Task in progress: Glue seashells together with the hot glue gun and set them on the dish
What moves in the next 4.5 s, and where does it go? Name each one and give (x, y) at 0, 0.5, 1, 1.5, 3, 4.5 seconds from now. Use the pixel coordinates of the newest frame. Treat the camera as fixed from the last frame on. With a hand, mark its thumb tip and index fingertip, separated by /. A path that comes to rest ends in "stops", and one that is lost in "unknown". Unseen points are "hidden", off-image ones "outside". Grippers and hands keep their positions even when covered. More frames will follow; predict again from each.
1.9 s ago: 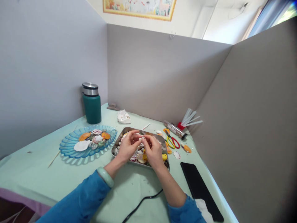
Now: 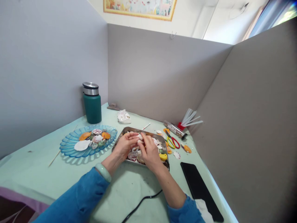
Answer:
right hand: (140, 143)/(140, 133) (139, 144)/(138, 134) (138, 143)/(138, 133) (138, 144)/(140, 133) (140, 143)/(140, 133) (140, 143)/(140, 143)

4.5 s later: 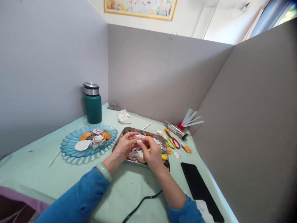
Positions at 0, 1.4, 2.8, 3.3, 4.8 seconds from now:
right hand: (141, 143)/(141, 143) (146, 140)/(144, 140) stops

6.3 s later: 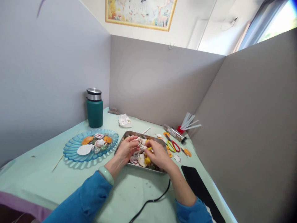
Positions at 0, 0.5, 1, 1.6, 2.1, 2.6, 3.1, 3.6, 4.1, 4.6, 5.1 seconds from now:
yellow hot glue gun: (148, 159) (148, 159) (148, 159) (149, 154) (152, 151) (161, 141) (153, 148) (155, 146) stops
white patterned seashell piece: (139, 141) (139, 139) (135, 139) (134, 138) (133, 138) (135, 139) stops
left hand: (140, 142)/(136, 137) (142, 143)/(139, 138) (137, 142)/(134, 137) stops
right hand: (145, 149)/(144, 148) (143, 140)/(141, 141) (146, 138)/(144, 136) (147, 149)/(147, 146) (158, 155)/(156, 151) (156, 146)/(152, 142) (146, 154)/(145, 153) stops

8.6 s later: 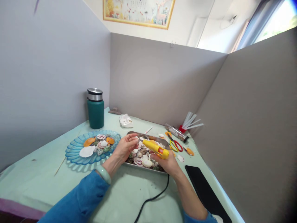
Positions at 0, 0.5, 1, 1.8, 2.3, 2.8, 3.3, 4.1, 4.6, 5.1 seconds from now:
yellow hot glue gun: (156, 148) (157, 148) (155, 150) (157, 148) (156, 150) (156, 149) (158, 148) (158, 148) (163, 144) (159, 150)
right hand: (151, 155)/(151, 153) (151, 155)/(151, 151) (150, 156)/(150, 152) (151, 155)/(151, 151) (150, 157)/(149, 153) (150, 157)/(150, 152) (151, 156)/(151, 151) (151, 156)/(150, 152) (157, 150)/(156, 148) (161, 156)/(161, 151)

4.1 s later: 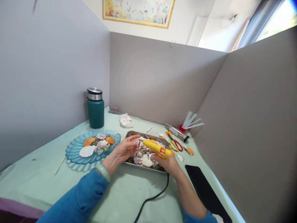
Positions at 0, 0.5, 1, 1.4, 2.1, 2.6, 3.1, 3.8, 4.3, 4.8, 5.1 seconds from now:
yellow hot glue gun: (158, 148) (163, 144) (159, 150) (157, 152) (152, 154) (162, 160) stops
right hand: (151, 156)/(150, 151) (157, 150)/(156, 148) (161, 156)/(161, 151) (160, 158)/(160, 151) (157, 157)/(158, 147) (143, 147)/(144, 150) (148, 139)/(144, 138) (144, 142)/(144, 141) (143, 142)/(144, 143) (143, 141)/(143, 142) (147, 140)/(145, 139)

